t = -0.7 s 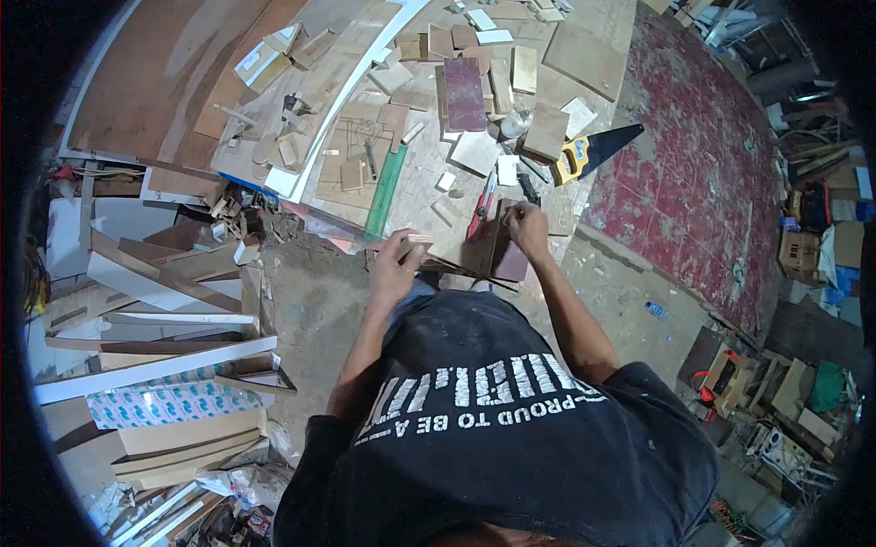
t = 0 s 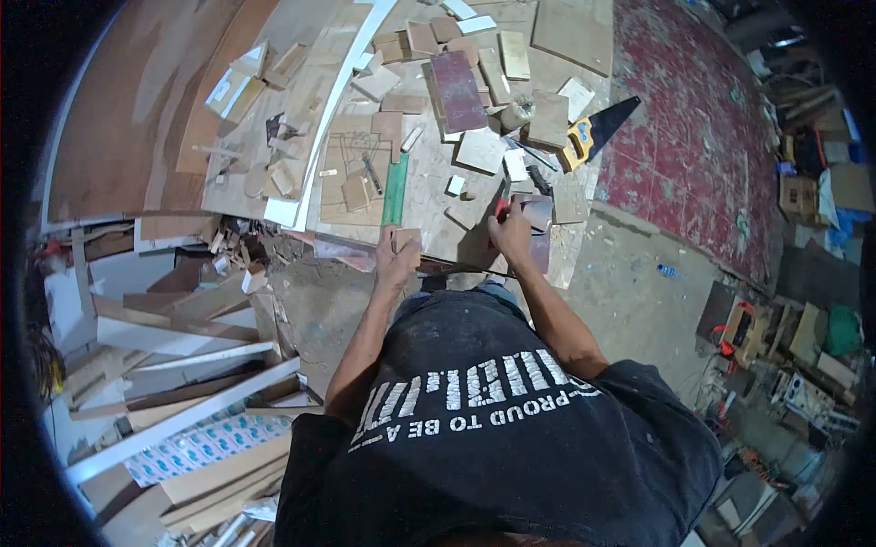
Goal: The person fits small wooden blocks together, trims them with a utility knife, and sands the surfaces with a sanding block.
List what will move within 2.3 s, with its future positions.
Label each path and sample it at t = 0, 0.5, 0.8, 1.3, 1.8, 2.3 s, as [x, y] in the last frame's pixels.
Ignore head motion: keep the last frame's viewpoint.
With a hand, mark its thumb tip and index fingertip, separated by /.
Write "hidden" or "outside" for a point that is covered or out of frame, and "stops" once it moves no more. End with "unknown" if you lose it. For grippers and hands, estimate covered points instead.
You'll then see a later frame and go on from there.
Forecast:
red utility knife: [504, 205] [492, 260] [498, 263] [503, 255] [499, 247] [470, 231]
small tan wooden block: [407, 242] [477, 240] [477, 244] [479, 238] [476, 228] [446, 221]
left hand: [415, 240]/[405, 228] [494, 239]/[498, 242] [495, 240]/[501, 241] [496, 233]/[504, 232] [493, 225]/[502, 226] [463, 215]/[471, 215]
right hand: [494, 214]/[510, 206] [494, 264]/[499, 259] [503, 277]/[498, 261] [505, 281]/[500, 269] [504, 270]/[505, 259] [469, 249]/[483, 250]

